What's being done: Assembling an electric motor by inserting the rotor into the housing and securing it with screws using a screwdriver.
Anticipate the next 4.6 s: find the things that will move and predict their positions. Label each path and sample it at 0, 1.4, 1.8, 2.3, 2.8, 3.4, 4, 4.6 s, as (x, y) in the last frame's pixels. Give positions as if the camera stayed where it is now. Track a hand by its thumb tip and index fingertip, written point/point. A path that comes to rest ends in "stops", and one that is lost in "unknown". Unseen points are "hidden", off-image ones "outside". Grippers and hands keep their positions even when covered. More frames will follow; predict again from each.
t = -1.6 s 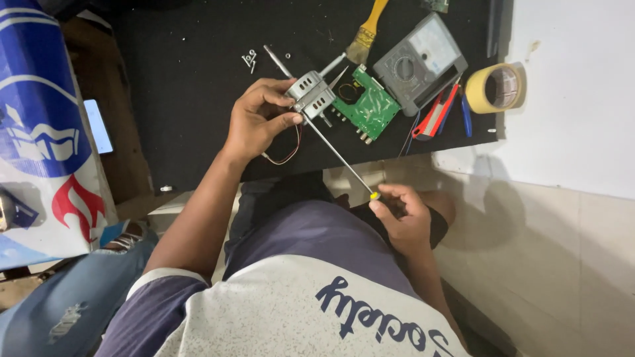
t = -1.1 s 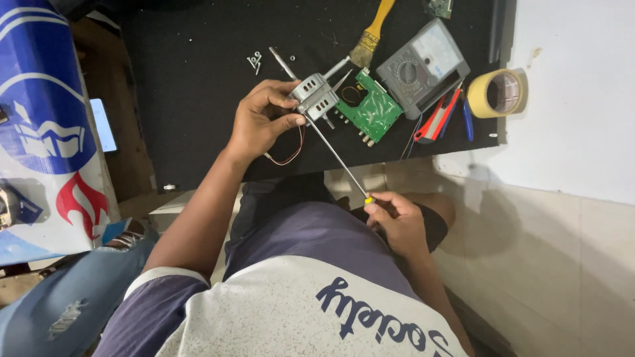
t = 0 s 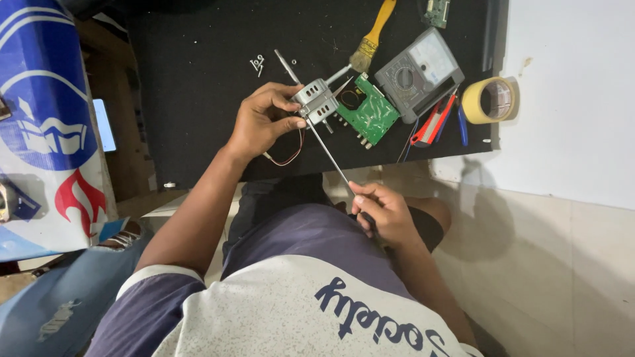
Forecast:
silver electric motor: (316, 101) (315, 101) (313, 103) (312, 102) (312, 102) (310, 99) (315, 124) (319, 116)
long screwdriver with black and yellow handle: (342, 176) (348, 176) (352, 172) (373, 189) (370, 171) (346, 166) (386, 170) (367, 170)
left hand: (307, 123)/(298, 109) (307, 122)/(295, 99) (314, 133)/(296, 88) (315, 133)/(299, 82) (316, 129)/(305, 79) (317, 131)/(298, 74) (316, 142)/(308, 90) (339, 92)/(320, 80)
right hand: (358, 199)/(350, 188) (360, 202)/(355, 185) (359, 195)/(357, 181) (374, 199)/(375, 182) (368, 199)/(371, 177) (353, 199)/(355, 184) (379, 205)/(379, 187) (368, 207)/(370, 187)

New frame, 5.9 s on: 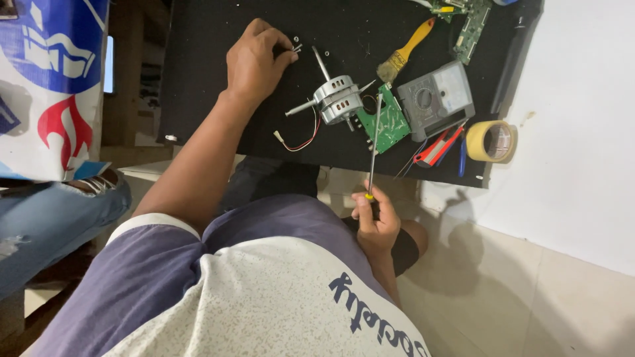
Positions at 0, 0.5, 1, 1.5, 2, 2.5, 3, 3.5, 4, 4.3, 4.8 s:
long screwdriver with black and yellow handle: (373, 164) (361, 169) (360, 174) (371, 176) (339, 154) (362, 145) (309, 98) (329, 92) (319, 89) stops
small screw and nut: hidden hidden hidden (281, 44) (344, 149) (335, 135) hidden hidden hidden hidden hidden
left hand: (293, 56)/(286, 47) (288, 46)/(290, 35) (286, 43)/(289, 43) (278, 49)/(279, 48) (340, 150)/(347, 151) (332, 134)/(337, 136) (302, 84)/(305, 86) (319, 92)/(318, 92) (320, 100)/(317, 100) stops
right hand: (364, 198)/(367, 182) (357, 200)/(359, 185) (358, 200)/(357, 187) (360, 201)/(360, 196) (339, 165)/(346, 167) (347, 154)/(349, 153) (336, 114)/(339, 116) (337, 116)/(342, 115) (335, 115)/(345, 116) (333, 116)/(341, 117) (340, 114)/(344, 115)

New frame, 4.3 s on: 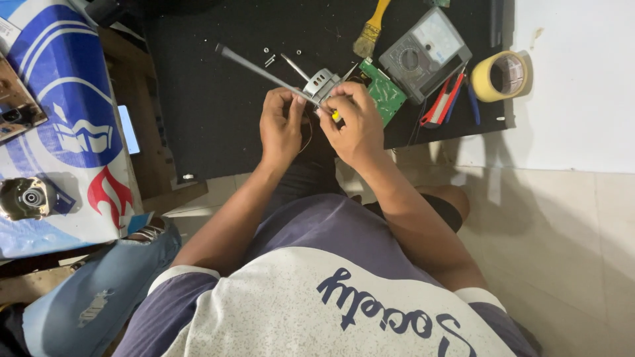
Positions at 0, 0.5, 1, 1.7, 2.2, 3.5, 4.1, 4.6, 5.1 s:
long screwdriver with black and yellow handle: (295, 90) (298, 91) (293, 101) (332, 95) (374, 158) (367, 164) stops
left hand: (300, 96)/(298, 100) (301, 95)/(299, 102) (301, 96)/(300, 99) (305, 95)/(301, 97) (310, 93)/(303, 97) (311, 95)/(307, 99) stops
right hand: (320, 108)/(327, 107) (325, 104)/(329, 104) (320, 107)/(323, 107) (330, 126)/(347, 103) (389, 194)/(394, 177) (385, 195)/(385, 182) stops

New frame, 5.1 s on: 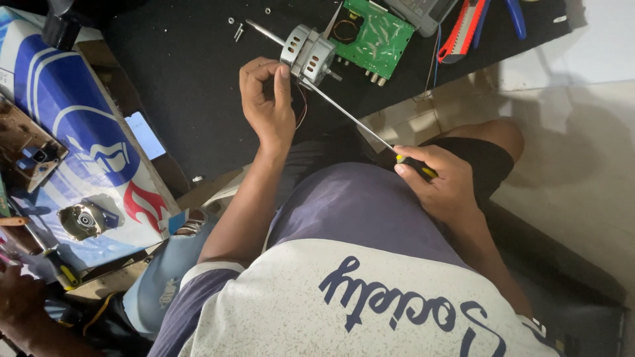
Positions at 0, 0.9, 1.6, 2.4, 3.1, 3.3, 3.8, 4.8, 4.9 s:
left hand: (282, 68)/(283, 73) (288, 74)/(287, 71) (290, 73)/(288, 69) (285, 73)/(281, 67) (284, 74)/(275, 61) (284, 75)/(278, 76) (285, 73)/(284, 62) (290, 75)/(290, 66) (289, 75)/(289, 66)
right hand: (400, 164)/(397, 149) (412, 162)/(416, 154) (406, 165)/(425, 142) (403, 159)/(415, 137) (403, 161)/(411, 139) (402, 163)/(415, 141) (403, 165)/(415, 145) (399, 166)/(405, 147) (398, 169)/(411, 147)

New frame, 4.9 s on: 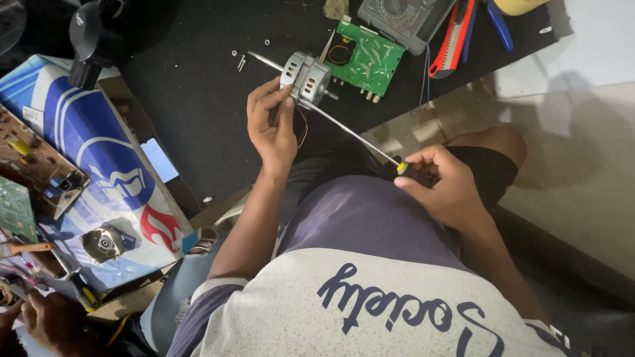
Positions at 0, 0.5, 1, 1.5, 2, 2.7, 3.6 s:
right hand: (397, 180)/(408, 158) (396, 172)/(403, 154) (400, 172)/(405, 156) (401, 171)/(405, 155) (400, 172)/(404, 155) (400, 169)/(405, 155) (400, 180)/(397, 171)

